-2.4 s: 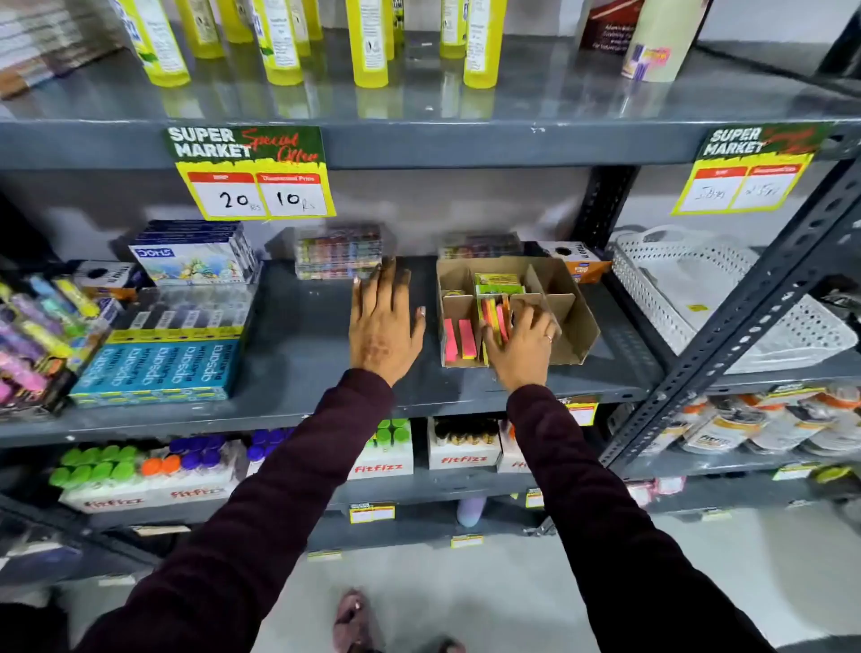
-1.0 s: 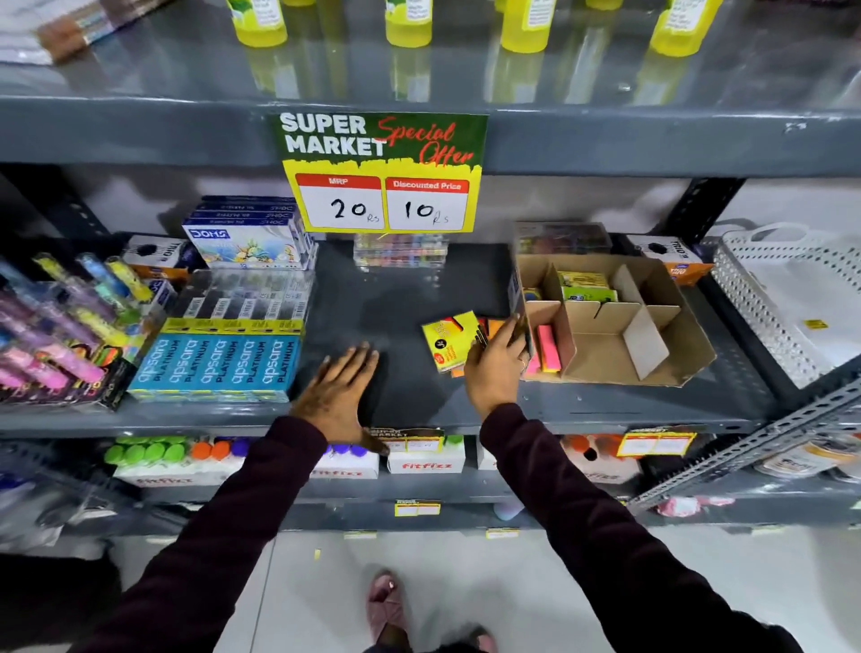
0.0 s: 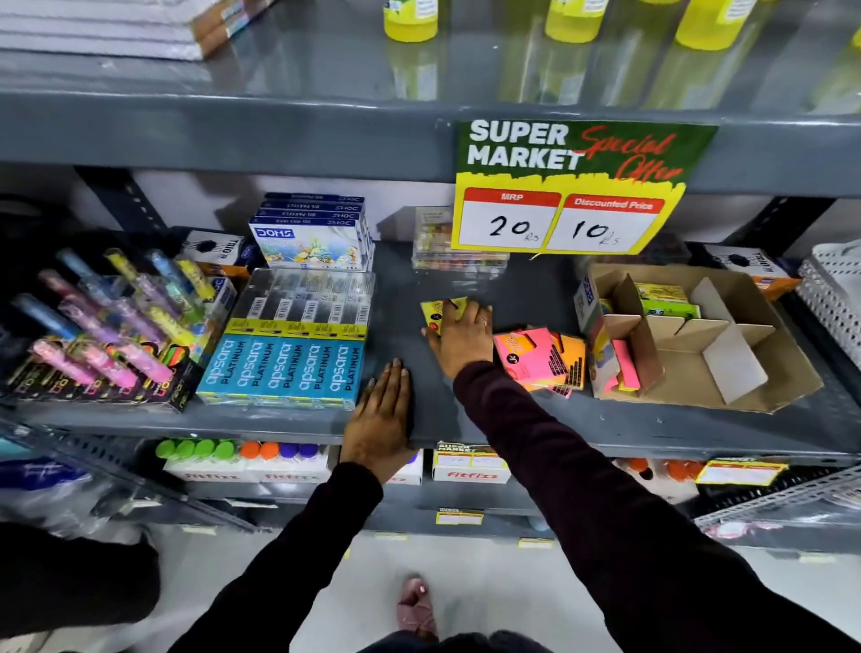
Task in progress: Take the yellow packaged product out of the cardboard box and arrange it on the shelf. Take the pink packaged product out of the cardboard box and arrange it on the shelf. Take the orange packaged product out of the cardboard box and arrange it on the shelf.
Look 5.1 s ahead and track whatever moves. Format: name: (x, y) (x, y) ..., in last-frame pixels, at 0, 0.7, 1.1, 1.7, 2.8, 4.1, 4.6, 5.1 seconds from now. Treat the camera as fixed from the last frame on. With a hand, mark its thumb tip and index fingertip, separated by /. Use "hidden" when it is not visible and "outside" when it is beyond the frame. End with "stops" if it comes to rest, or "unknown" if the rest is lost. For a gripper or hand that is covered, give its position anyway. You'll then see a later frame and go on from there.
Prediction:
pink sticky note packet: (529, 355) (519, 347) (498, 296) (514, 310) stops
orange sticky note packet: (568, 358) (568, 358) (568, 358) (535, 346) (484, 381) stops
yellow sticky note packet: hidden hidden hidden (516, 352) (524, 346) (435, 314) stops
pink sticky note packet: hidden hidden hidden hidden hidden (524, 346) (499, 307) (507, 310)
left hand: (418, 451)/(399, 383) (411, 460)/(399, 379) (409, 453)/(400, 378) (407, 463)/(396, 383) (410, 466)/(396, 381) (415, 469)/(397, 382) (413, 458)/(399, 380) (411, 468)/(397, 380)
right hand: (425, 332)/(453, 306) (500, 360)/(530, 331) (483, 311)/(511, 291) (509, 353)/(546, 321) (501, 358)/(547, 320) (504, 353)/(546, 317) (480, 331)/(506, 283) (512, 366)/(558, 328)

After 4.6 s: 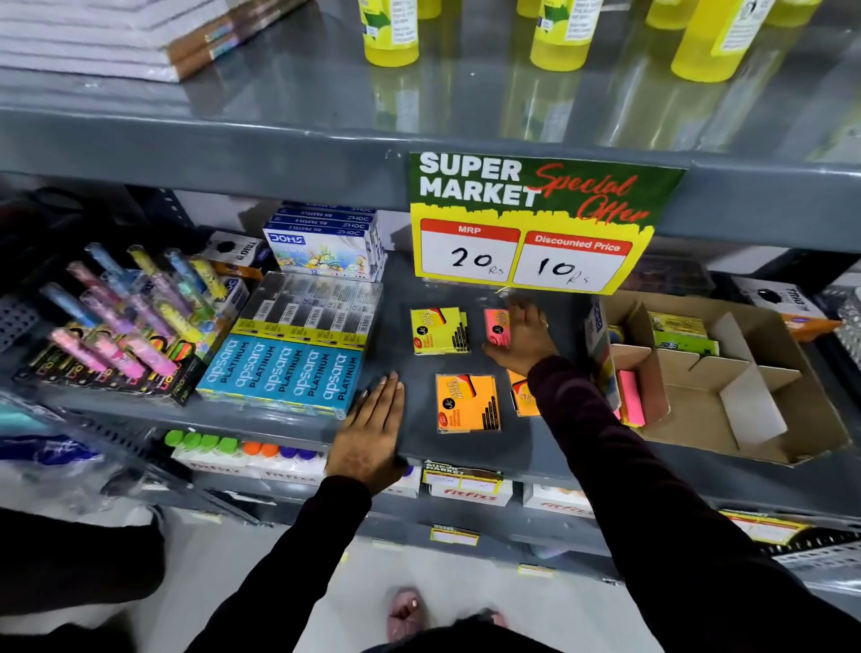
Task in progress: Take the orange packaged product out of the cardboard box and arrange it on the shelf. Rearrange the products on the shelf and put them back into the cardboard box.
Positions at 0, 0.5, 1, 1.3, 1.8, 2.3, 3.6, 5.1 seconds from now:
pink sticky note packet: (516, 331) (516, 331) (516, 331) (516, 331) (516, 331) (516, 331) (520, 323) (700, 402)
orange sticky note packet: (468, 403) (468, 403) (468, 403) (453, 403) (500, 401) (716, 388) (694, 403) (694, 403)
pink sticky note packet: (503, 326) (510, 330) (510, 330) (510, 330) (510, 330) (510, 330) (506, 327) (692, 407)
orange sticky note packet: (525, 393) (532, 381) (456, 393) (453, 396) (497, 395) (714, 383) (693, 398) (693, 398)
right hand: (481, 349)/(513, 302) (510, 389)/(562, 352) (427, 402)/(487, 361) (433, 412)/(486, 369) (465, 421)/(547, 356) (670, 391)/(725, 382) (485, 345)/(529, 319) (684, 406)/(702, 399)

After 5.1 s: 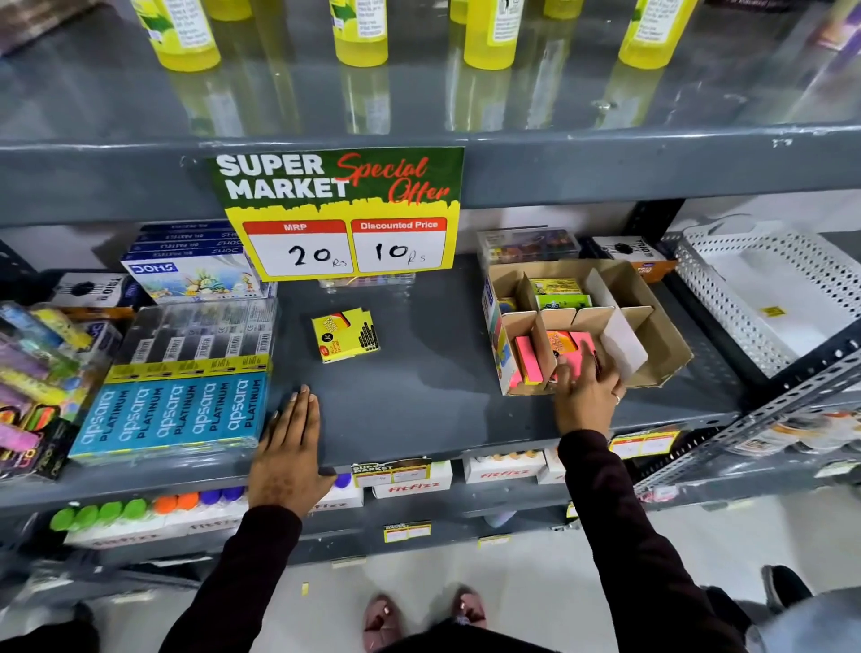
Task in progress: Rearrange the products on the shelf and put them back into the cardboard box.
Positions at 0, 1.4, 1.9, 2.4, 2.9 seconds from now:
yellow sticky note packet: (355, 337) (370, 345) (574, 312) (575, 347) (576, 344)
pink sticky note packet: (577, 350) (561, 368) (561, 368) hidden hidden
yellow sticky note packet: (342, 334) (360, 351) (571, 314) (567, 348) (565, 344)
right hand: (568, 356)/(584, 347) (352, 383)/(394, 341) (542, 329)/(607, 317) (556, 352)/(589, 343) (565, 351)/(585, 353)

